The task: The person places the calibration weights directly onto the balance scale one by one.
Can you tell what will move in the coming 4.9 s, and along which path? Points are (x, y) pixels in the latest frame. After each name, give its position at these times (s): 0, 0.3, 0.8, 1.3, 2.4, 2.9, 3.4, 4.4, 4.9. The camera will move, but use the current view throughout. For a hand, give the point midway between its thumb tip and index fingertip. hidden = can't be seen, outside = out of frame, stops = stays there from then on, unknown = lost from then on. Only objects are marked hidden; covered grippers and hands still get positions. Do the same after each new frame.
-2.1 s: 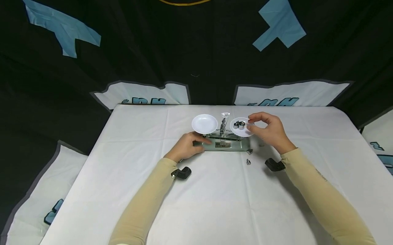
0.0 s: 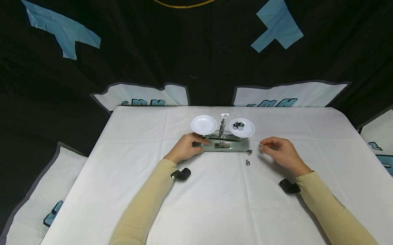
right hand: (256, 146) (254, 148) (250, 150) (247, 150) (244, 150) (245, 151) (245, 151) (244, 156) (246, 156)

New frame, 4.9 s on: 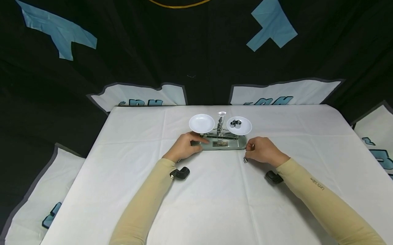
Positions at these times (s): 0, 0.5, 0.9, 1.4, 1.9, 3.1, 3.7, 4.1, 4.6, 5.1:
medium chrome calibration weight: hidden (248, 149) (251, 146) (254, 140) (255, 136) (251, 117) (249, 114) (245, 117) (244, 118) (243, 119)
right hand: (243, 154) (244, 150) (245, 147) (249, 141) (249, 138) (244, 120) (242, 117) (238, 119) stops

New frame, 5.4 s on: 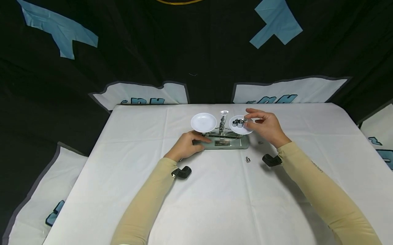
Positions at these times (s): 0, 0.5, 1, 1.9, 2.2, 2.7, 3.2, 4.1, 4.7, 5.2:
right hand: (240, 121) (239, 123) (239, 123) (274, 121) (274, 132) (260, 146) (248, 154) (242, 161) stops

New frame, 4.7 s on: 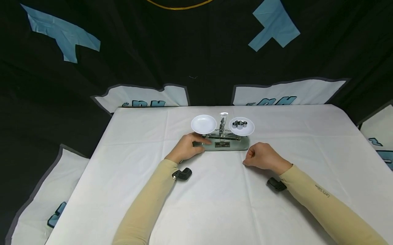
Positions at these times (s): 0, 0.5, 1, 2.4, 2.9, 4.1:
small chrome calibration weight: hidden hidden hidden (257, 145) (260, 138) (262, 125)
right hand: (242, 162) (241, 163) (242, 161) (252, 145) (255, 138) (256, 126)

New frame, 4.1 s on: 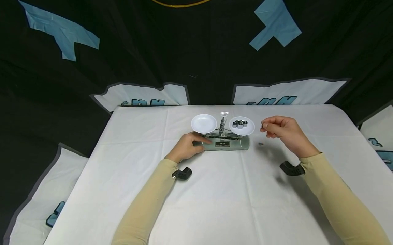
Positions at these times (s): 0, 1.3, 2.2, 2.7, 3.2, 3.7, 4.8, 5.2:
small chrome calibration weight: (262, 125) (246, 124) (244, 126) (244, 127) stops
right hand: (256, 125) (241, 125) (240, 129) (239, 129) (239, 128) (248, 125) (263, 131) (260, 137)

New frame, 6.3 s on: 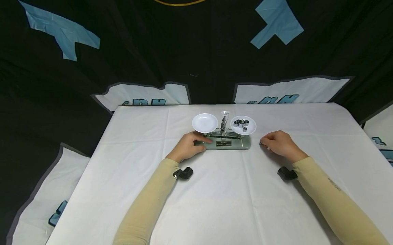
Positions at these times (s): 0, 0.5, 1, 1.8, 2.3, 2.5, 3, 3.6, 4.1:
tiny chrome calibration weight: (261, 144) (261, 145) hidden hidden hidden (260, 144) (262, 132) (262, 126) (261, 123)
right hand: (256, 141) (256, 146) (257, 147) (257, 147) (257, 147) (256, 144) (257, 132) (258, 127) (256, 124)

